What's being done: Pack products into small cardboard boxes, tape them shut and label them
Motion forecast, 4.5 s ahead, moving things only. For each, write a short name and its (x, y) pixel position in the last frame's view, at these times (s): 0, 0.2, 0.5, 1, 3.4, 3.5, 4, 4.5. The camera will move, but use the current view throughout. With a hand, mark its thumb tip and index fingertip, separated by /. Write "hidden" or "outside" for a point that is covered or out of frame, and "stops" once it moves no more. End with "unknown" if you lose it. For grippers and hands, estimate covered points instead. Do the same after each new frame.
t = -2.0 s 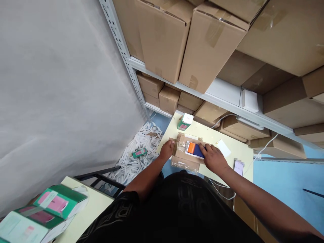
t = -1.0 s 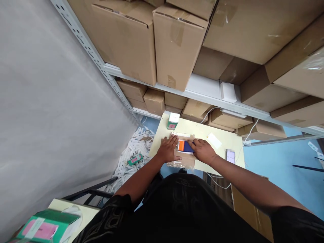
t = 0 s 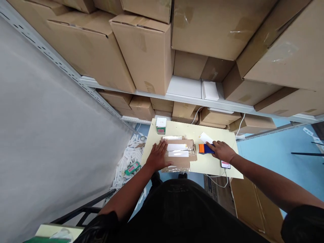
small cardboard shipping box: (178, 154) (178, 153) (177, 152) (178, 153) (183, 156) (183, 156) (184, 158) (183, 168)
blue and orange tape dispenser: (206, 148) (202, 149) (206, 162) (204, 161) (209, 157) stops
right hand: (213, 152)/(206, 143) (207, 153)/(202, 144) (202, 159)/(204, 154) (205, 159)/(208, 157) (199, 161)/(198, 157) (199, 162)/(197, 160) (198, 166)/(199, 164) (200, 162)/(198, 159)

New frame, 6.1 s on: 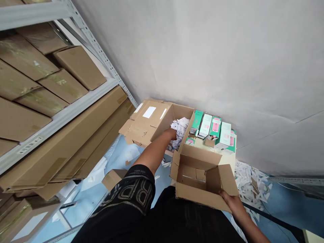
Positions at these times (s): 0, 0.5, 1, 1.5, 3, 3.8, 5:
small cardboard shipping box: (201, 177) (197, 176) (193, 181) (196, 183) outside outside outside
crumpled white packing paper: hidden (182, 124) (182, 135) (191, 186) outside outside outside
right hand: (221, 190)/(219, 186) (214, 193)/(214, 192) (205, 205)/(205, 204) (214, 213)/(212, 207) outside outside outside

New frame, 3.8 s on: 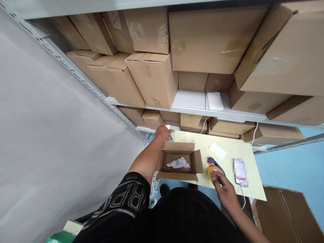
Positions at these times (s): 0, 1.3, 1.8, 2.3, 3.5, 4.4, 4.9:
small cardboard shipping box: (178, 162) (178, 162) (178, 161) (178, 163) outside outside outside
green and white product box: (170, 134) (178, 160) (178, 159) (177, 164) outside outside outside
crumpled white packing paper: (179, 163) (179, 163) (180, 166) (181, 170) hidden outside hidden
left hand: (172, 130)/(165, 127) (164, 165)/(163, 158) (160, 168)/(155, 162) (164, 180)/(166, 179) outside outside outside
right hand: (212, 179)/(212, 173) (196, 165)/(199, 164) (196, 169)/(197, 173) (194, 163)/(194, 157) outside outside unknown

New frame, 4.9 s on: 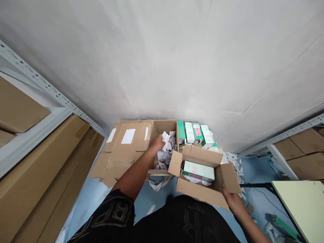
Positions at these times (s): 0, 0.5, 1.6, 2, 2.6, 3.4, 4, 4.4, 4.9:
small cardboard shipping box: (202, 173) (202, 175) (296, 219) outside outside outside outside outside outside
green and white product box: (201, 171) (204, 176) (302, 208) outside outside hidden hidden hidden hidden
crumpled white packing paper: (166, 139) (203, 177) outside outside outside hidden hidden hidden hidden
left hand: (163, 144)/(164, 140) (188, 178)/(189, 179) (282, 200)/(277, 205) (315, 205)/(306, 206) outside outside outside outside outside

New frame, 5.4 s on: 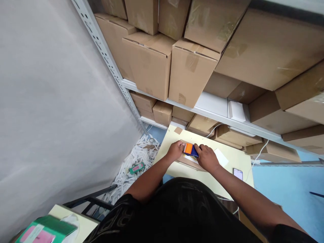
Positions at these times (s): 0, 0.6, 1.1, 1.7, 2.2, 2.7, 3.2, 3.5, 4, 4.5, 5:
small cardboard shipping box: (191, 157) (191, 157) (192, 156) (196, 159) (199, 159) (199, 159) (199, 160) (195, 159) (195, 160) (192, 161) (193, 155)
blue and orange tape dispenser: (192, 151) (199, 152) (196, 152) (202, 155) (217, 162) (224, 173) (222, 185) (214, 178) stops
left hand: (185, 144)/(185, 147) (171, 144)/(171, 147) (177, 147)/(177, 140) (186, 158)/(188, 146) (188, 158)/(189, 146) (187, 158)/(188, 146) (188, 158)/(188, 146) (174, 154)/(176, 149) (177, 164)/(179, 158) (175, 161)/(176, 157) unknown
right hand: (198, 155)/(195, 145) (207, 156)/(202, 146) (205, 155)/(199, 147) (212, 162)/(204, 149) (226, 171)/(218, 155) (234, 181)/(224, 167) (223, 184)/(220, 174) (218, 178)/(217, 175) (207, 180)/(206, 170) (205, 169)/(204, 166) (210, 178)/(207, 175)

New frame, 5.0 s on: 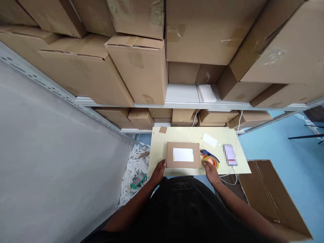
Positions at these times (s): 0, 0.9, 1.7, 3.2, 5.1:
small cardboard shipping box: (183, 155) (183, 155) (183, 155) (180, 151) (182, 145)
blue and orange tape dispenser: (210, 160) (213, 160) (213, 163) (192, 165) (194, 171)
right hand: (205, 163)/(203, 162) (217, 163)/(216, 155) (216, 168)/(217, 157) (194, 166)/(193, 160) (196, 173)/(194, 167)

